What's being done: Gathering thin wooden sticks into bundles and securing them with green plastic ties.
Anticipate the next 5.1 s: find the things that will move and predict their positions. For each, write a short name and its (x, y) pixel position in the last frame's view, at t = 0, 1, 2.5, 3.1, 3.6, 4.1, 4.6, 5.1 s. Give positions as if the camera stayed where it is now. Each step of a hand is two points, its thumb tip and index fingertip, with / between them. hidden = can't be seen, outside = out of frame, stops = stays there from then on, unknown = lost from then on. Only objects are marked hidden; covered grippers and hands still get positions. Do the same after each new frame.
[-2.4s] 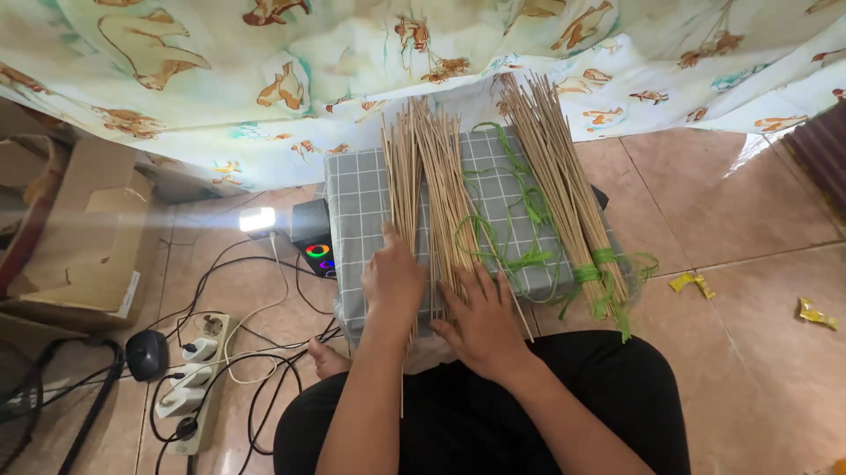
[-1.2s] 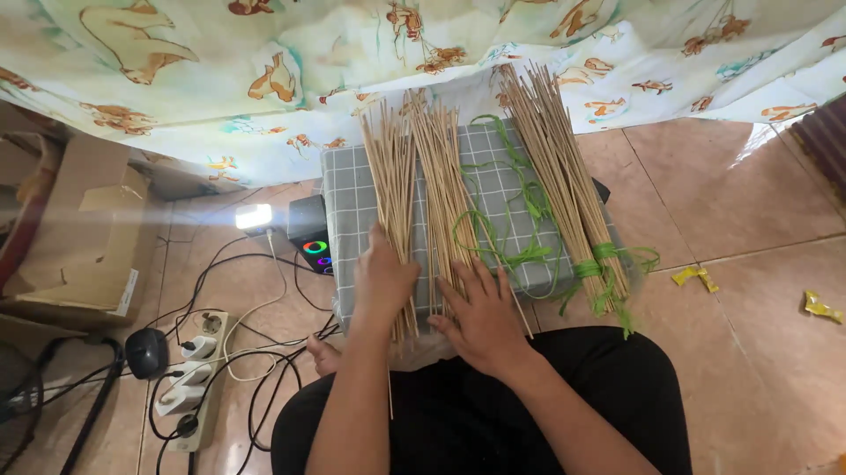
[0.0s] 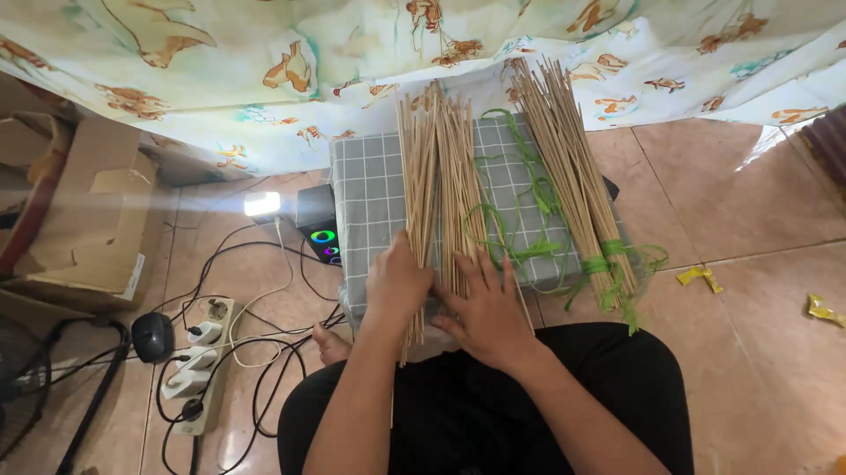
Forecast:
bundle of thin wooden sticks: (418, 218) (402, 219) (356, 252) (394, 202) (419, 202) (258, 161) (393, 142) (383, 125)
left hand: (424, 275)/(407, 248) (406, 269)/(390, 253) (421, 271)/(406, 261) (467, 287)/(469, 276) (489, 315)/(492, 286) (395, 222)/(400, 211) (423, 214)/(424, 209) (421, 210)/(427, 223)
right hand: (431, 318)/(433, 281) (435, 314)/(434, 280) (466, 370)/(476, 327) (461, 355)/(445, 327) (457, 351)/(466, 295) (533, 310)/(549, 294) (532, 343)/(537, 309) (753, 451)/(745, 433)

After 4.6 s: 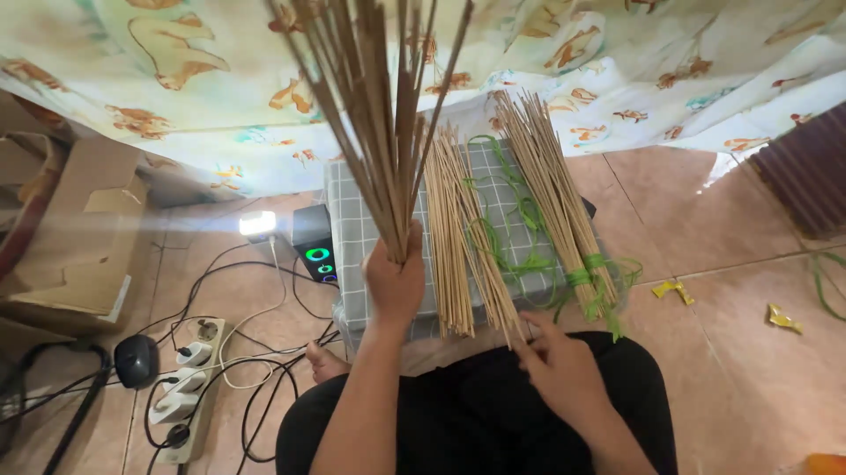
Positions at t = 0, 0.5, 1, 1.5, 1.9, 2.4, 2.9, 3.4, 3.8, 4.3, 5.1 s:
bundle of thin wooden sticks: (383, 165) (374, 149) (382, 174) (386, 177) (376, 170) (357, 168) (364, 179) (281, 209) (351, 159) (459, 128) (327, 120)
green plastic tie: (504, 261) (504, 261) (504, 261) (504, 261) (504, 261) (504, 261) (504, 261) (504, 261) (520, 230) (521, 222) (468, 236)
left hand: (414, 229)/(414, 225) (412, 225)/(417, 238) (440, 247)/(439, 217) (415, 230)/(423, 222) (411, 235)/(422, 221) (412, 239)/(418, 233) (430, 262)/(440, 249) (401, 248)/(406, 227) (405, 232)/(413, 220) (474, 232)/(472, 243) (381, 207)/(388, 198)
right hand: (521, 348)/(524, 315) (730, 439)/(722, 423) (460, 316)/(448, 298) (502, 300)/(499, 291) (470, 311)/(470, 288) (498, 330)/(496, 296) (585, 393)/(581, 360) (506, 268)/(506, 259) (530, 202)/(526, 199) (546, 224)/(531, 208) (589, 286)/(578, 275)

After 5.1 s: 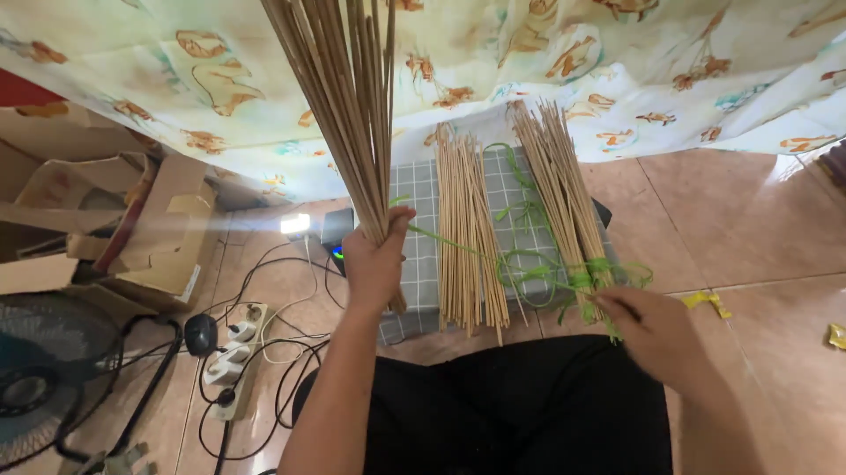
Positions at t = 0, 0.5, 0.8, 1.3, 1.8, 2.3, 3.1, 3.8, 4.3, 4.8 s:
bundle of thin wooden sticks: (360, 152) (392, 169) (361, 195) (387, 199) (392, 201) (394, 253) (368, 344) (392, 367) (323, 307) (329, 335)
green plastic tie: (482, 253) (479, 267) (501, 285) (494, 304) (490, 299) (516, 282) (541, 293) (471, 306) (493, 299) (537, 308)
left hand: (402, 224)/(409, 217) (444, 244)/(454, 233) (431, 247)/(446, 242) (461, 266)/(462, 273) (467, 266)/(475, 273) (479, 317)/(462, 251) (463, 332)/(456, 332) (493, 363)/(484, 360) (460, 285)/(455, 288) (474, 337)/(462, 330)
right hand: (605, 309)/(596, 298) (494, 292)/(482, 255) (462, 322)/(464, 291) (462, 336)/(461, 317) (462, 343)/(462, 344) (514, 330)/(522, 330) (556, 319)/(552, 284) (505, 327)/(516, 305) (527, 365)/(530, 355) (513, 348)/(495, 344)

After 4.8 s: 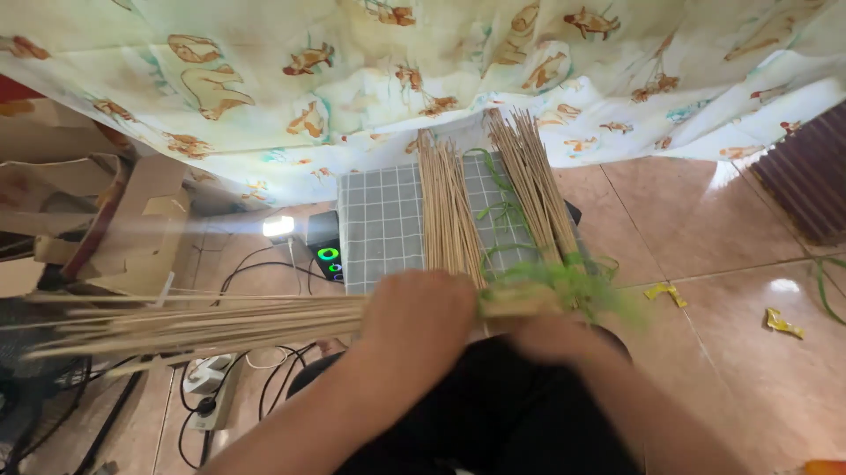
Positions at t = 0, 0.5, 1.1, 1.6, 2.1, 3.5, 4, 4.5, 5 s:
bundle of thin wooden sticks: (311, 318) (318, 316) (326, 326) (324, 318) (356, 321) (350, 339) (460, 383) (459, 352) (448, 344)
green plastic tie: (516, 284) (516, 324) (505, 314) (509, 339) (524, 344) (512, 370) (505, 303) (485, 273) (463, 276)
left hand: (454, 316)/(443, 310) (457, 319)/(449, 326) (457, 314)/(446, 314) (463, 320)/(452, 324) (485, 328)/(473, 332) (478, 342)/(468, 346) (508, 321)/(501, 299) (494, 222)/(503, 243) (459, 242)/(481, 256)
right hand: (490, 326)/(473, 323) (486, 334)/(476, 327) (491, 336)/(474, 329) (499, 351)/(487, 351) (519, 337)/(509, 335) (526, 334)/(521, 335) (525, 315)/(507, 303) (500, 259)/(501, 275) (470, 252)/(475, 280)

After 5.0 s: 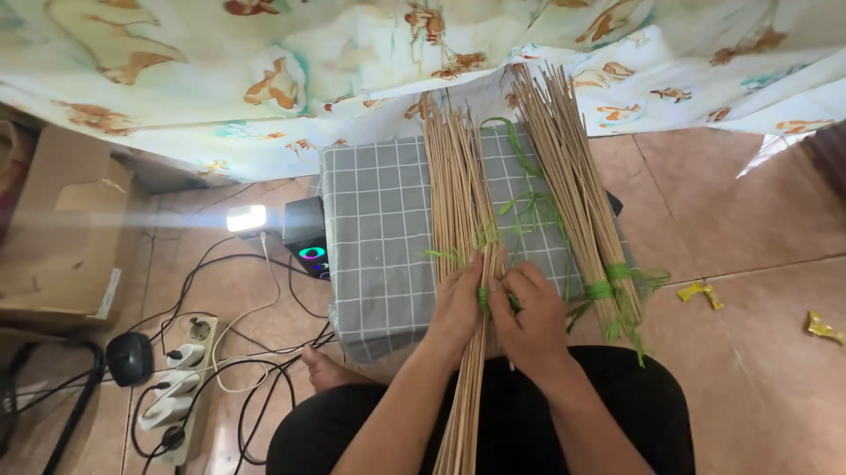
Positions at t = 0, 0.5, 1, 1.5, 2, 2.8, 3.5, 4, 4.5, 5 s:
bundle of thin wooden sticks: (467, 389) (474, 380) (479, 381) (476, 401) (473, 407) (468, 395) (469, 396) (465, 391) stops
left hand: (479, 256)/(503, 268) (432, 261)/(456, 268) (436, 259)/(461, 284) (481, 278)/(485, 289) (424, 337)/(443, 277) (476, 270)/(474, 295) (488, 293)/(486, 284) (475, 293)/(484, 286) (469, 294)/(478, 296) (474, 289)/(479, 293)
right hand: (495, 274)/(501, 309) (501, 272)/(498, 307) (509, 284)/(506, 317) (497, 288)/(484, 272) (493, 288)/(477, 275) (469, 315)/(475, 305) (491, 269)/(493, 301) (499, 292)/(529, 231) (510, 301)/(552, 262) (490, 292)/(485, 293)

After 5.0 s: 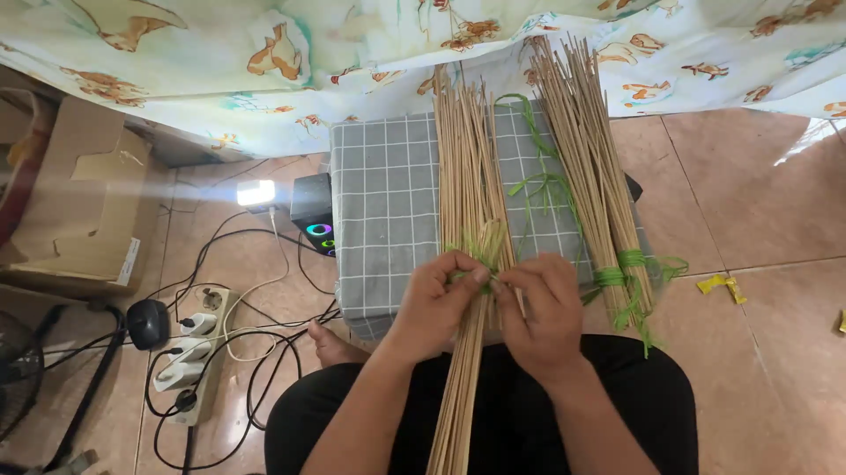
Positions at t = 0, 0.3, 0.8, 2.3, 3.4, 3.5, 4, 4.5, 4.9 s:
bundle of thin wooden sticks: (461, 376) (462, 370) (450, 380) (599, 176) (608, 197) stops
bundle of thin wooden sticks: (469, 189) (469, 189) (469, 189) (469, 189) (480, 220) (484, 225) (482, 247) (421, 239) (411, 182)
green plastic tie: (486, 278) (484, 279) (468, 274) hidden (642, 275) stops
left hand: (482, 273)/(488, 277) (474, 263)/(478, 249) (445, 258)/(454, 230) (454, 272)/(437, 270) (461, 296)/(471, 275) (458, 300)/(474, 280) (466, 278)/(462, 269) (468, 265)/(468, 270) (495, 265)/(485, 243)
right hand: (498, 276)/(493, 277) (521, 284)/(515, 313) (480, 305)/(470, 289) (587, 253)/(607, 247) (470, 288)/(499, 251) (471, 298)/(497, 253) (489, 331)/(497, 288) (464, 385)/(472, 327) (465, 319)/(456, 276)

